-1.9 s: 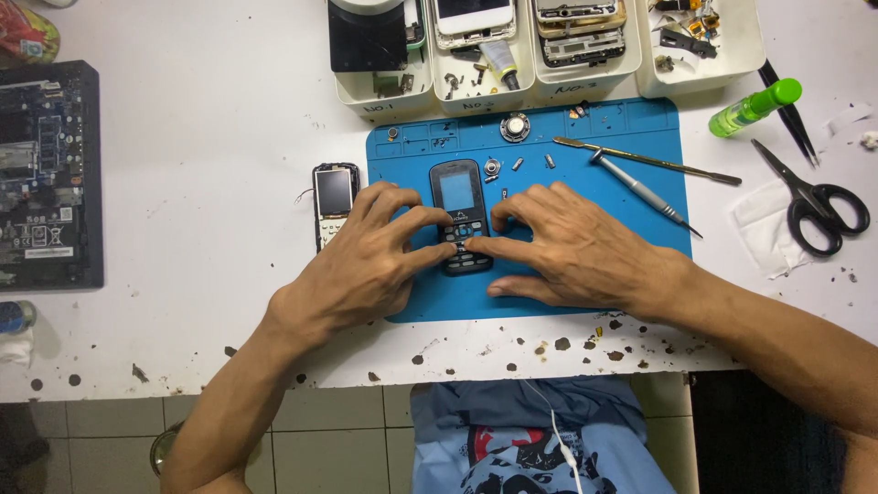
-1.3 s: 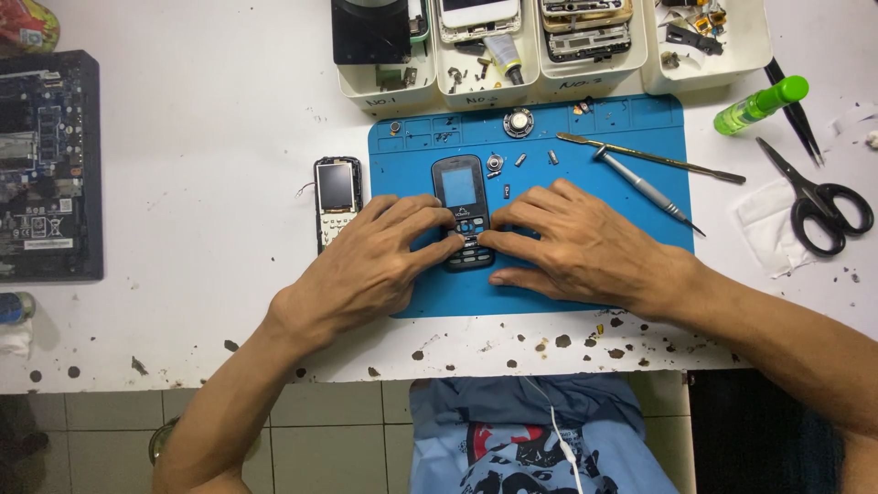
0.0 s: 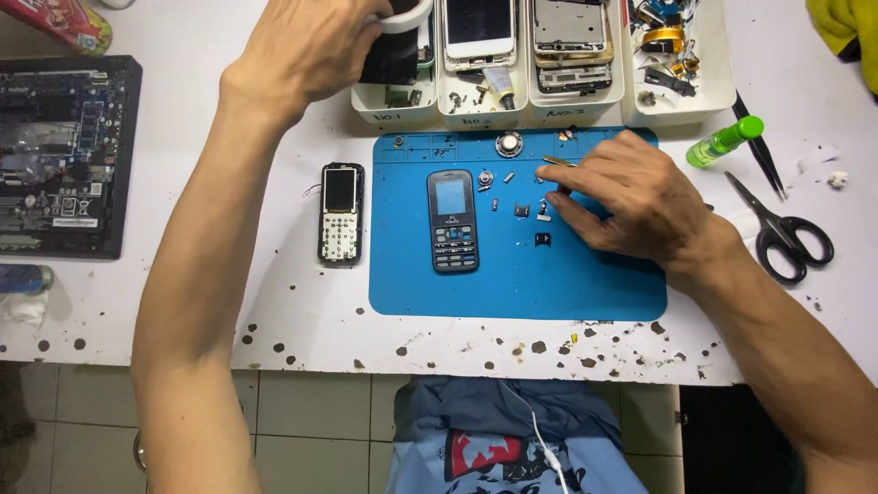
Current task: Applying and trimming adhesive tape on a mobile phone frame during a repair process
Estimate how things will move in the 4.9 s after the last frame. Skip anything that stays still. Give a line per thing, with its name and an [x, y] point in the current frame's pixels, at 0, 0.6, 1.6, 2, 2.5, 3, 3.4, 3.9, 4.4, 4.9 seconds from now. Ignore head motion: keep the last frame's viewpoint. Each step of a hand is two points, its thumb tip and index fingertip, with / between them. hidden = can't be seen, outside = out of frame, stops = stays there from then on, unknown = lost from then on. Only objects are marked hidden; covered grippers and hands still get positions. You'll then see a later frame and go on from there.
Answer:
white adhesive tape roll: [395, 8] [523, 193] [527, 204] [527, 201] [522, 188] [518, 236] [513, 224] [541, 219] stops
left hand: [372, 27]/[374, 17] [485, 235]/[507, 216] [483, 235]/[497, 215] [492, 250]/[512, 228] [462, 213]/[461, 180] [496, 261]/[519, 235] [497, 235]/[520, 205] [532, 225]/[555, 206] [520, 231]/[553, 208] [506, 218]/[552, 200]
right hand: [550, 193]/[544, 173] [519, 243]/[538, 176] [530, 237]/[575, 143] [478, 270]/[505, 226] [533, 232]/[525, 210] [513, 267]/[506, 240] [519, 243]/[518, 205] [529, 242]/[544, 189] [525, 245]/[536, 192] [525, 246]/[535, 186]

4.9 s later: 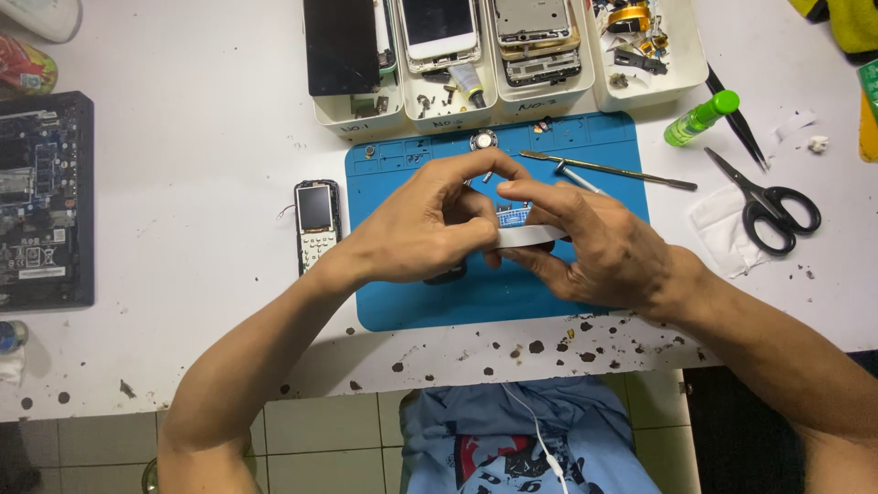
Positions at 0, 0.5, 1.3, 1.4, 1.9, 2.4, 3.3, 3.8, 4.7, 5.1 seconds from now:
white adhesive tape roll: [519, 228] [518, 229] [567, 214] [569, 216] [564, 213] [538, 199] [458, 228] [460, 270] [490, 287] [494, 277]
tiny dark oblong phone part: [487, 176] hidden hidden hidden hidden hidden [485, 177] [497, 168] [501, 216] [495, 232]
left hand: [484, 228]/[531, 203] [482, 227]/[544, 189] [523, 190]/[552, 177] [541, 187]/[548, 179] [523, 206]/[530, 190] [504, 198]/[514, 176] [414, 191]/[409, 153] [431, 217]/[440, 197] [470, 249]/[482, 228] [463, 244]/[480, 228]
right hand: [509, 250]/[511, 190] [505, 257]/[508, 190] [573, 193]/[588, 130] [575, 197]/[586, 130] [563, 212]/[577, 137] [546, 197]/[541, 151] [499, 173]/[499, 168] [498, 177]/[500, 169] [512, 211]/[500, 201] [509, 233]/[504, 221]

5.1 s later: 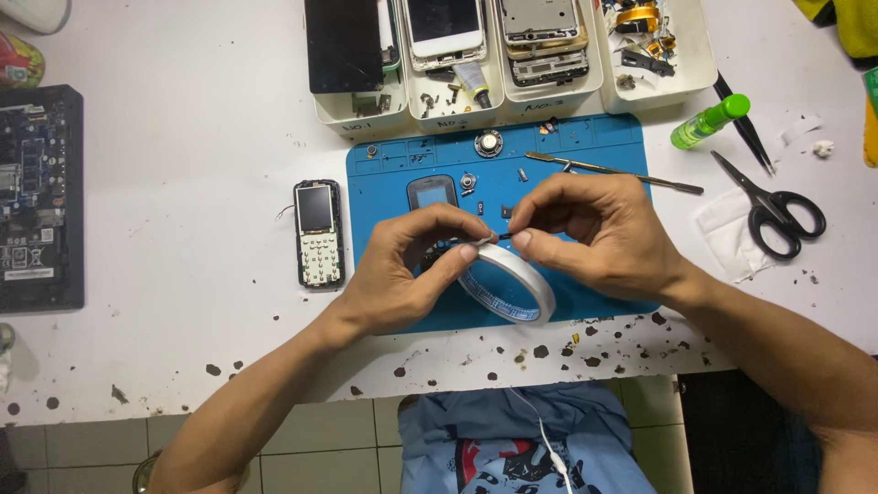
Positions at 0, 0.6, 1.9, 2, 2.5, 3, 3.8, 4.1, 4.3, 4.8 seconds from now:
white adhesive tape roll: [503, 283] [488, 306] [486, 313] [485, 313] [485, 317] [487, 316] [513, 288] [512, 290] [501, 299] [495, 298]
tiny dark oblong phone part: [503, 236] [483, 253] [480, 240] [481, 240] [478, 240] [479, 241] [478, 237] [473, 230] [469, 227] [457, 231]
left hand: [472, 249]/[489, 233] [470, 251]/[470, 220] [469, 245]/[465, 230] [468, 245]/[464, 230] [466, 245]/[463, 227] [468, 247]/[457, 231] [467, 243]/[453, 233] [465, 240]/[464, 227] [461, 238]/[464, 225] [452, 236]/[450, 224]
right hand: [518, 238]/[513, 226] [495, 257]/[486, 248] [497, 243]/[488, 235] [498, 243]/[487, 236] [497, 239]/[483, 236] [496, 237]/[483, 240] [503, 261]/[501, 228] [511, 292]/[493, 243] [507, 311]/[502, 263] [487, 321]/[490, 273]

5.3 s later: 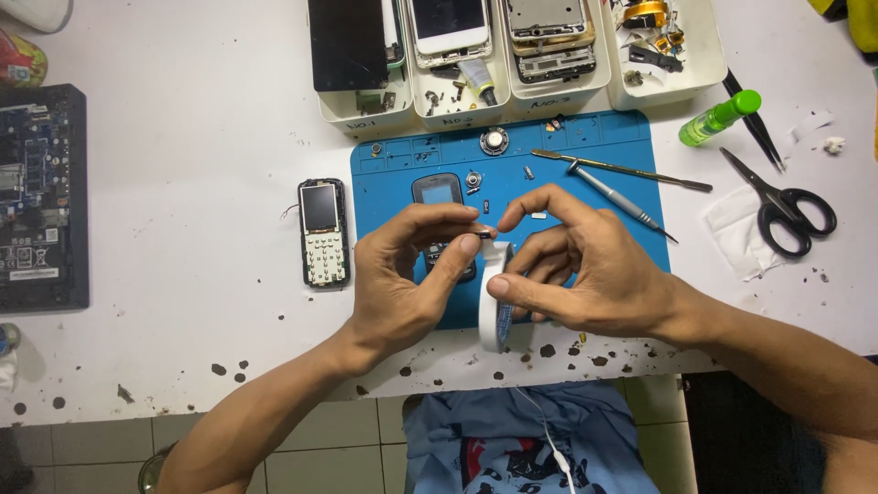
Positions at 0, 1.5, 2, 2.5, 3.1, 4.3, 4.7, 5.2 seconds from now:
white adhesive tape roll: [497, 294] [544, 227] [544, 223] [546, 228] [536, 237] [517, 281] [491, 284] [494, 284]
left hand: [477, 243]/[474, 215] [469, 229]/[472, 212] [481, 242]/[469, 212] [482, 240]/[475, 209] [463, 239]/[435, 196] [470, 247]/[449, 214] [474, 248]/[440, 213] [472, 250]/[431, 218]
right hand: [494, 293]/[500, 237] [503, 247]/[514, 217] [506, 246]/[516, 220] [504, 252]/[508, 226] [500, 260]/[495, 241] [477, 303]/[490, 262] [483, 278]/[487, 247] [485, 269]/[489, 238]

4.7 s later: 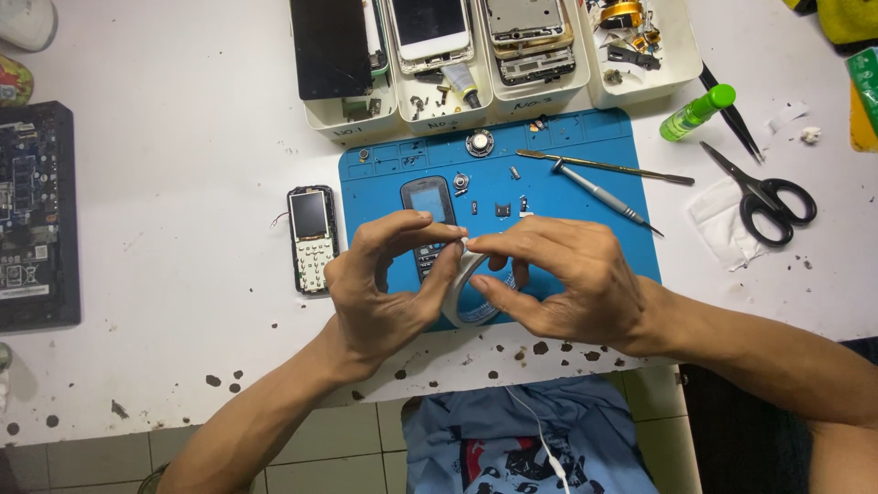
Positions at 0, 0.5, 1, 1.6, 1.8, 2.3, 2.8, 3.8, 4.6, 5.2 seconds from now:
black-handled scissors: [757, 193] [757, 193] [757, 193] [757, 193] [757, 193] [757, 193] [757, 193] [760, 196] [669, 209] [537, 214]
left hand: [463, 250]/[426, 217] [460, 252]/[418, 221] [463, 246]/[423, 211] [455, 237]/[410, 208] [455, 234]/[407, 203] [451, 234]/[401, 211] [442, 226]/[435, 203] [449, 220]/[455, 207] [454, 224]/[463, 207] [459, 227]/[457, 215]
right hand: [473, 279]/[474, 248] [474, 270]/[476, 240] [475, 270]/[471, 235] [473, 293]/[463, 225] [482, 289]/[468, 225] [473, 304]/[467, 235] [484, 276]/[478, 231] [776, 233]/[779, 184] [684, 243]/[662, 174] [554, 224]/[523, 191]

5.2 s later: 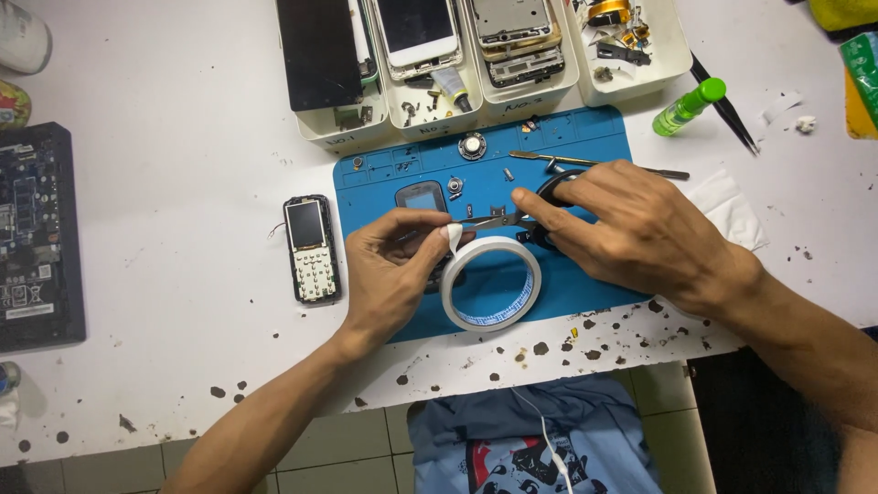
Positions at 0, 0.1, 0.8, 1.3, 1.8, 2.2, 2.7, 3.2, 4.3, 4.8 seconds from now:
left hand: [454, 232]/[452, 220] [452, 232]/[451, 220] [459, 238]/[429, 213] [456, 238]/[437, 212] [456, 238]/[431, 215] [458, 240]/[440, 219] [456, 238]/[439, 215] [458, 240]/[453, 226] [444, 223]/[448, 223] [444, 224]/[451, 213]
right hand: [550, 224]/[516, 193] [547, 223]/[516, 194] [545, 221]/[510, 198] [553, 212]/[509, 206] [536, 232]/[509, 206] [533, 240]/[511, 209] [530, 244]/[510, 210] [533, 240]/[516, 211] [520, 238]/[507, 201] [526, 235]/[509, 203]

